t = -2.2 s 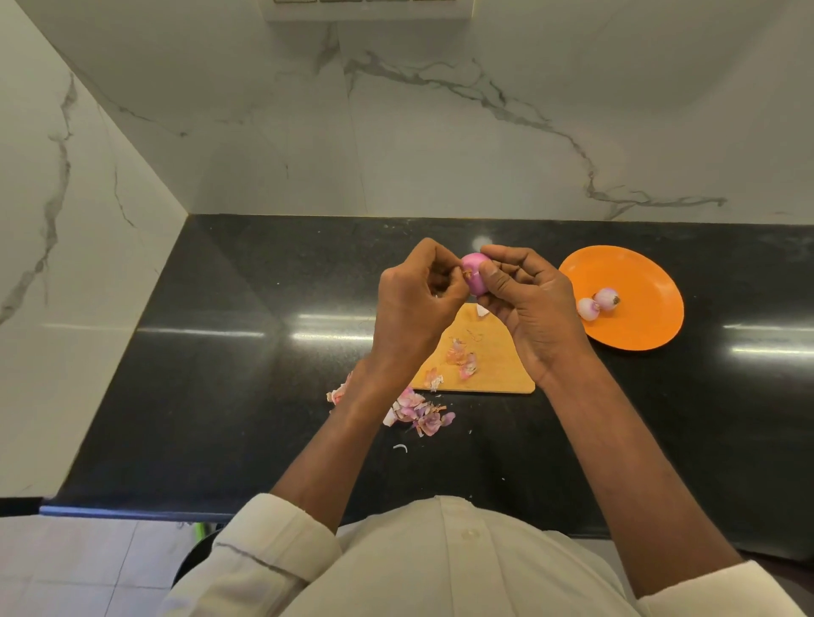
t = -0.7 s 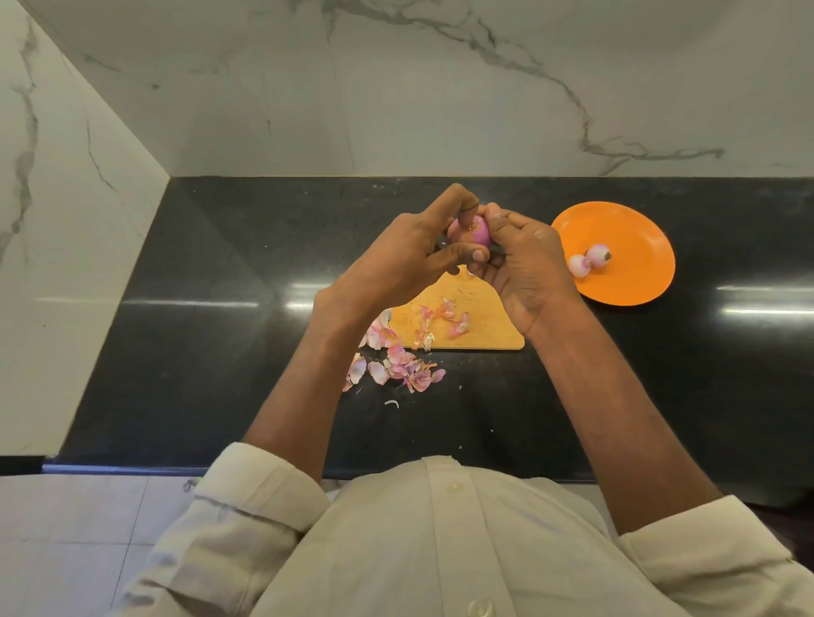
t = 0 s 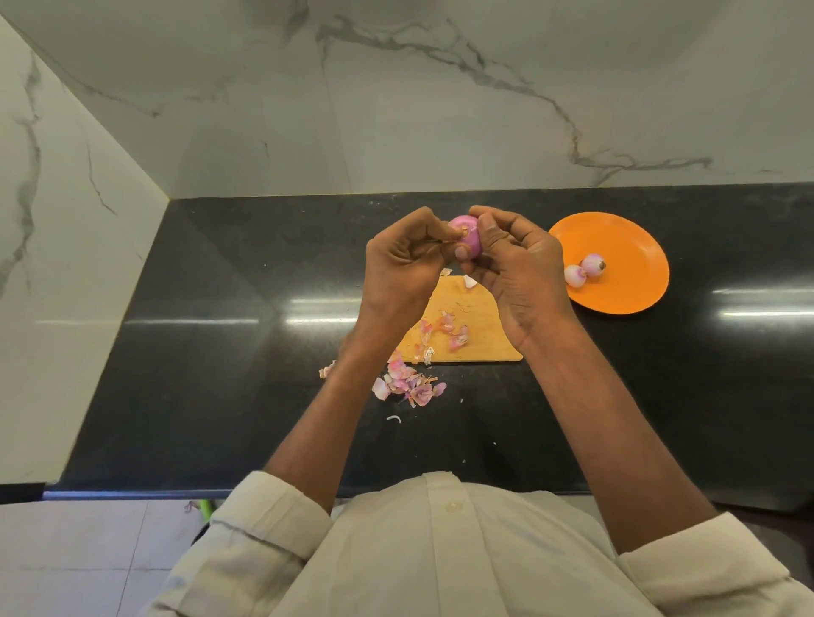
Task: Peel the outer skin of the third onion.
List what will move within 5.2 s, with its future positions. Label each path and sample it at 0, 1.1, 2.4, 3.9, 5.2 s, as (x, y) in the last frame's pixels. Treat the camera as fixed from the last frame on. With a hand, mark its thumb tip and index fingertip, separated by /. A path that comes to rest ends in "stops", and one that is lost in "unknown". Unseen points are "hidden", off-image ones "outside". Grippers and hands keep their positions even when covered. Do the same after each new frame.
small red onion: (466, 237) (463, 234) (453, 276) (457, 255) (451, 253)
left hand: (460, 248)/(455, 241) (433, 231)/(427, 224) (447, 281)/(444, 261) (435, 254)/(427, 249) (429, 255)/(437, 257)
right hand: (485, 224)/(476, 216) (472, 236)/(471, 216) (465, 278)/(455, 254) (466, 257)/(462, 233) (462, 254)/(456, 230)

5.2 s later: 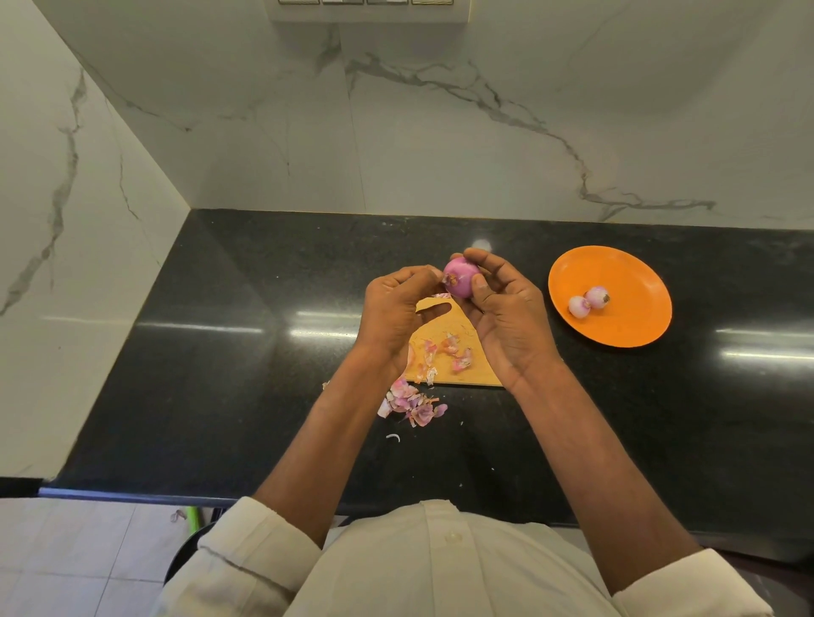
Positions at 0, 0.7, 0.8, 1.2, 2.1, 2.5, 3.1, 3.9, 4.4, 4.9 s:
left hand: (439, 278)/(447, 281) (428, 268)/(439, 277) (430, 275)/(437, 281) (456, 285)/(449, 273) (452, 272)/(449, 271) (453, 284)/(449, 274) (446, 281)/(440, 272) (453, 282)/(447, 275) stops
right hand: (471, 279)/(467, 256) (483, 275)/(475, 254) (485, 272)/(474, 253) (485, 261)/(468, 268) (481, 256)/(466, 263) (485, 253)/(471, 263) (479, 255)/(465, 264) (479, 256)/(467, 260) (478, 261)/(466, 259) (467, 267)/(465, 253)

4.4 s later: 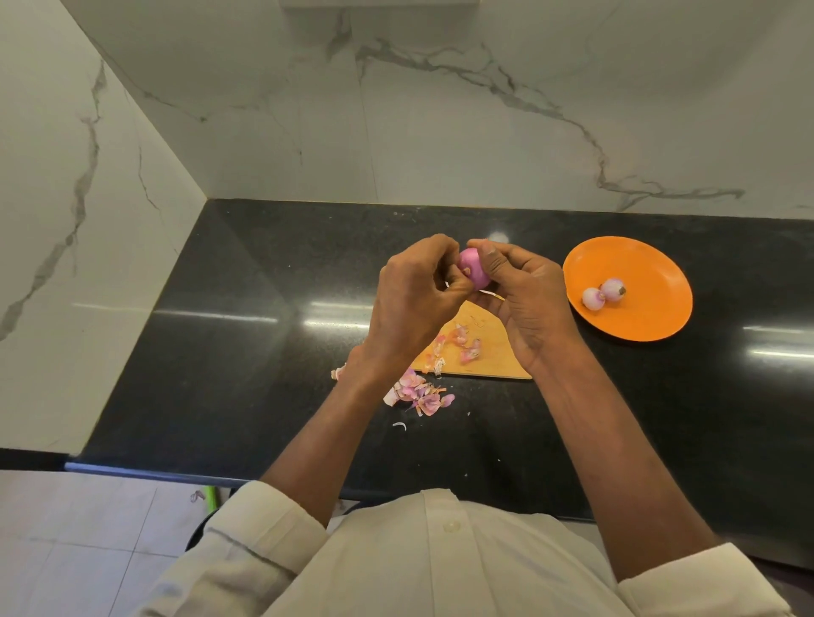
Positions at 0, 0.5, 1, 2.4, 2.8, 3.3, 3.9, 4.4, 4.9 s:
small red onion: (474, 268) (470, 268) (465, 267) (461, 264) (456, 259) stops
left hand: (458, 268)/(453, 270) (459, 272)/(454, 259) (451, 269)/(448, 264) (445, 260)/(442, 261) (430, 260)/(427, 265) (439, 258)/(430, 247) (431, 255)/(429, 253) (446, 253)/(443, 247) (445, 252)/(442, 254)
right hand: (485, 249)/(473, 247) (474, 254)/(472, 241) (466, 258)/(471, 239) (472, 250)/(464, 244) (472, 245)/(458, 241) (468, 239)/(460, 233) (470, 241)/(460, 237) (474, 238)/(468, 231) (474, 240)/(466, 234)

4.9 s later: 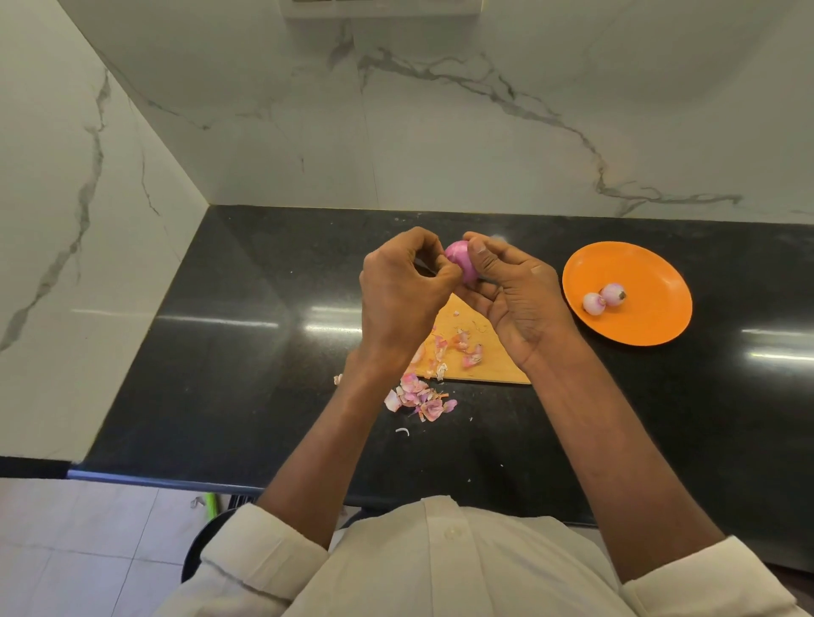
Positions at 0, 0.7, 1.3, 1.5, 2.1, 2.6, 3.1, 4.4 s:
small red onion: (460, 262) (473, 248) (472, 255) stops
left hand: (448, 259)/(445, 262) (456, 252)/(451, 247) (448, 254)/(457, 254) (440, 257)/(453, 258) (446, 252)/(444, 250) (453, 258)/(449, 242) (463, 261)/(452, 268) (462, 259)/(454, 242)
right hand: (477, 248)/(469, 241) (487, 237)/(480, 228) (491, 239)/(480, 236) (490, 241)/(480, 236) (494, 241)/(483, 231) (494, 243)/(483, 231) (488, 246)/(480, 235) (493, 242)/(480, 234)

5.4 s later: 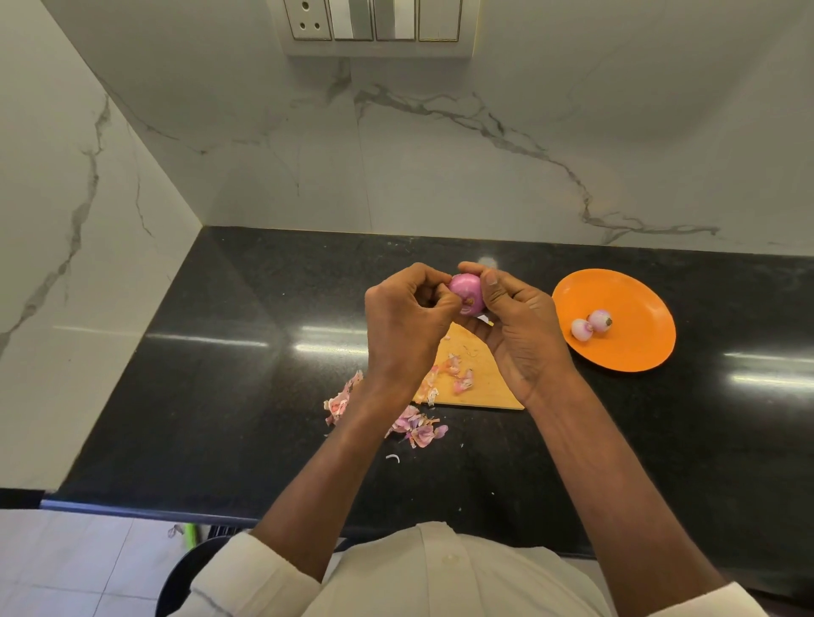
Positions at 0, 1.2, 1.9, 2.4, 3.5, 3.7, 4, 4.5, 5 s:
left hand: (451, 287)/(451, 280) (461, 302)/(451, 294) (459, 301)/(456, 285) (468, 296)/(457, 287) (465, 294)/(453, 293) (466, 288)/(452, 291) (446, 285)/(442, 276) (454, 300)/(450, 280) (456, 296)/(444, 286)
right hand: (489, 274)/(469, 271) (470, 288)/(453, 278) (485, 286)/(467, 278) (479, 288)/(468, 278) (480, 290)/(475, 273) (482, 287)/(477, 270) (488, 283)/(480, 267) (476, 289)/(470, 271) (461, 299)/(461, 274)

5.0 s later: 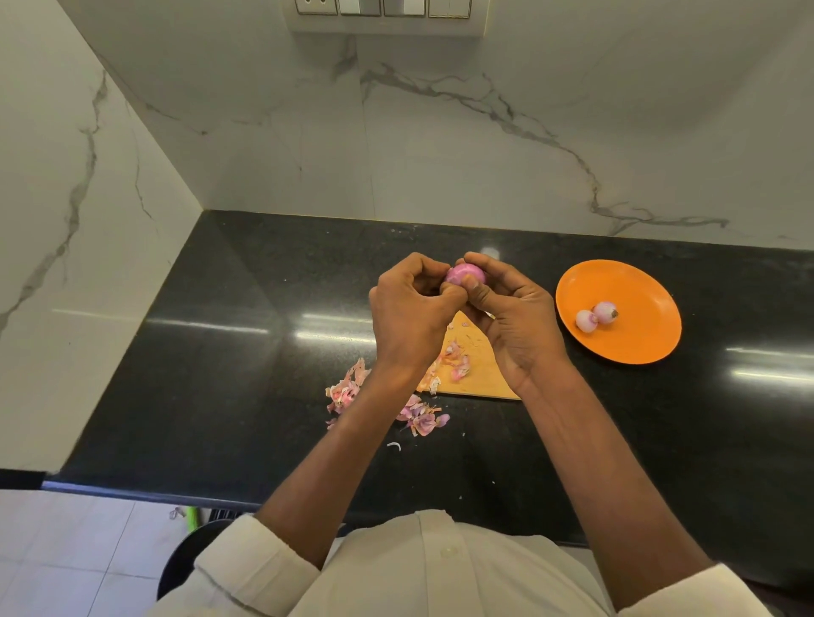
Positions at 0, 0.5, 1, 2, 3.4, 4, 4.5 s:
left hand: (462, 283)/(450, 274) (459, 283)/(449, 277) (448, 297)/(443, 278) (441, 297)/(444, 279) (453, 293)/(449, 272) (443, 282)/(440, 276) (461, 289)/(450, 267)

